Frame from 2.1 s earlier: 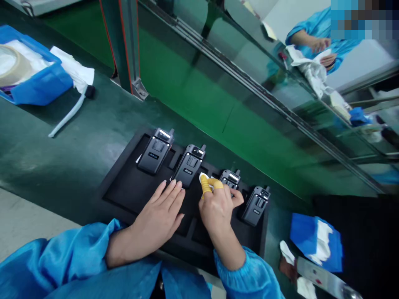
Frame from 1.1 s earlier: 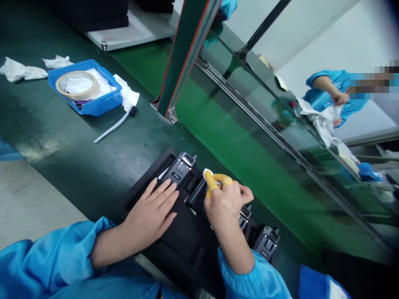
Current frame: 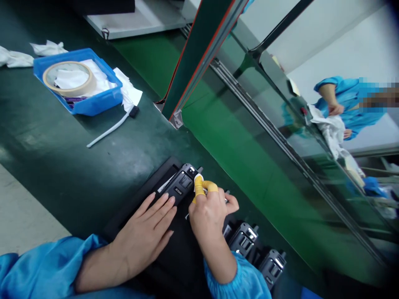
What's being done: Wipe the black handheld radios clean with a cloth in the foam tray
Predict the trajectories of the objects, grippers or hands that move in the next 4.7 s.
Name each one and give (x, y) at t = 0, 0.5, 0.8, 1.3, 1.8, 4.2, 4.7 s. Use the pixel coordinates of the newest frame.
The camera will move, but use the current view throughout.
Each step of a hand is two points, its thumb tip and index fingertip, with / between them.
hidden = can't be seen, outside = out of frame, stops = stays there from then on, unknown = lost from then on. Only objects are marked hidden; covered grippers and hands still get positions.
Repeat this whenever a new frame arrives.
small white wiping pad: (198, 178) (196, 177) (189, 167) (201, 174) (177, 188) outside outside
left hand: (172, 227)/(178, 210) (173, 226)/(179, 210) (173, 226)/(180, 211) (173, 225)/(180, 210) (171, 228)/(178, 213) outside outside
right hand: (204, 196)/(196, 195) (211, 196)/(200, 197) (202, 185)/(192, 181) (205, 193)/(196, 190) (187, 203)/(178, 198) outside outside

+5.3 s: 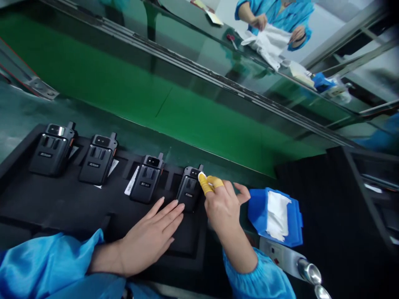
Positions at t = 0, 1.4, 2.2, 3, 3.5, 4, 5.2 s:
small white wiping pad: (201, 176) (193, 194) (151, 164) (141, 188) (133, 167) (104, 151) (102, 173)
left hand: (174, 233)/(185, 218) (175, 233)/(185, 217) (135, 232)/(145, 212) (136, 230)/(148, 210) (86, 218)/(98, 197) (83, 213)/(94, 195) (83, 214)/(93, 194)
right hand: (214, 191)/(206, 195) (202, 208)/(195, 210) (164, 178)/(158, 179) (150, 203)/(145, 203) (140, 185)/(136, 185) (113, 162)/(112, 168) (107, 185)/(105, 185)

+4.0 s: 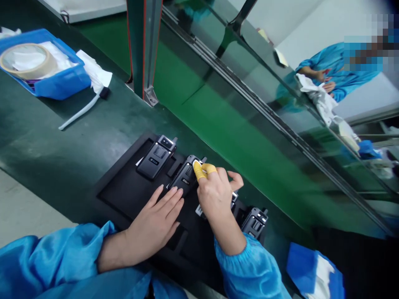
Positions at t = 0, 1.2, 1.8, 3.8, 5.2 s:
black handheld radio: (186, 174) (186, 174) (186, 174) (187, 179) (194, 169)
small white wiping pad: (196, 163) (190, 182) (170, 142) hidden (286, 287)
left hand: (179, 219)/(184, 203) (177, 220)/(181, 201) (148, 195)/(153, 178) (191, 209)/(172, 173) (177, 179)/(187, 180)
right hand: (207, 178)/(198, 181) (198, 198)/(189, 195) (176, 153)/(170, 156) unknown

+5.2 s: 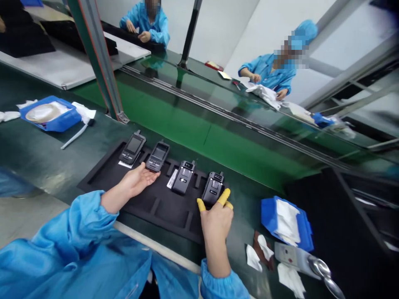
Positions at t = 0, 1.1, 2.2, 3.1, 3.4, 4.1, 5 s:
black handheld radio: (183, 178) (184, 172) (190, 161) (187, 168) stops
black handheld radio: (213, 189) (217, 182) stops
white cleaning cloth: (253, 258) (253, 258) (261, 247) (221, 171) (214, 187) (220, 169) (216, 176)
left hand: (146, 164)/(156, 166) (185, 179)/(180, 170) (176, 171)/(184, 175) (216, 235)/(217, 210) (213, 232)/(213, 207) (213, 231)/(212, 206) (211, 229)/(208, 207)
right hand: (202, 199)/(229, 192) (217, 196)/(218, 192) (265, 255)/(258, 246) (228, 181)/(218, 177) (221, 190)/(212, 187) (225, 179)/(219, 179) (224, 186)/(216, 185)

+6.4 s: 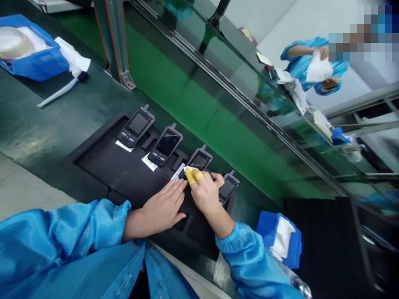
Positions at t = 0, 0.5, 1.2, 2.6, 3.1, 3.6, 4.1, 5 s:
white cleaning cloth: (188, 169) (206, 155) (198, 155) (158, 146) (175, 137) (158, 162) (150, 158) (158, 147)
left hand: (186, 214)/(185, 192) (188, 218)/(184, 191) (186, 216)/(184, 191) (140, 184)/(152, 177) (142, 182)/(152, 177) (143, 183)/(154, 175) (139, 181)/(145, 181) (134, 176)/(142, 173)
right hand: (196, 175)/(189, 171) (214, 168)/(205, 167) (205, 168)/(196, 162) (166, 153)/(161, 151) (183, 150)/(177, 151) (168, 170)/(159, 165) (153, 168)/(150, 167) (167, 163)/(155, 154)

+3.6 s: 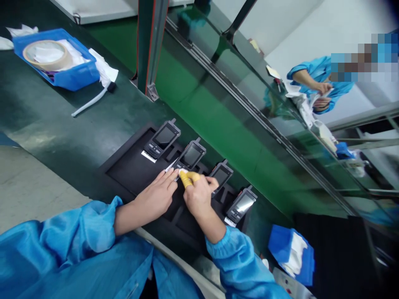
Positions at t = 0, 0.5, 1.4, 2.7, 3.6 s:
white cleaning cloth: (182, 172) (174, 167) (185, 158) (154, 143) (170, 132)
left hand: (168, 192)/(178, 184) (168, 192)/(173, 192) (162, 186)/(167, 183) (141, 176)/(148, 172) (142, 176)/(147, 175)
right hand: (192, 181)/(183, 175) (177, 177)/(173, 177) (193, 174)/(181, 165) (163, 145)/(158, 146) (174, 146)/(168, 145)

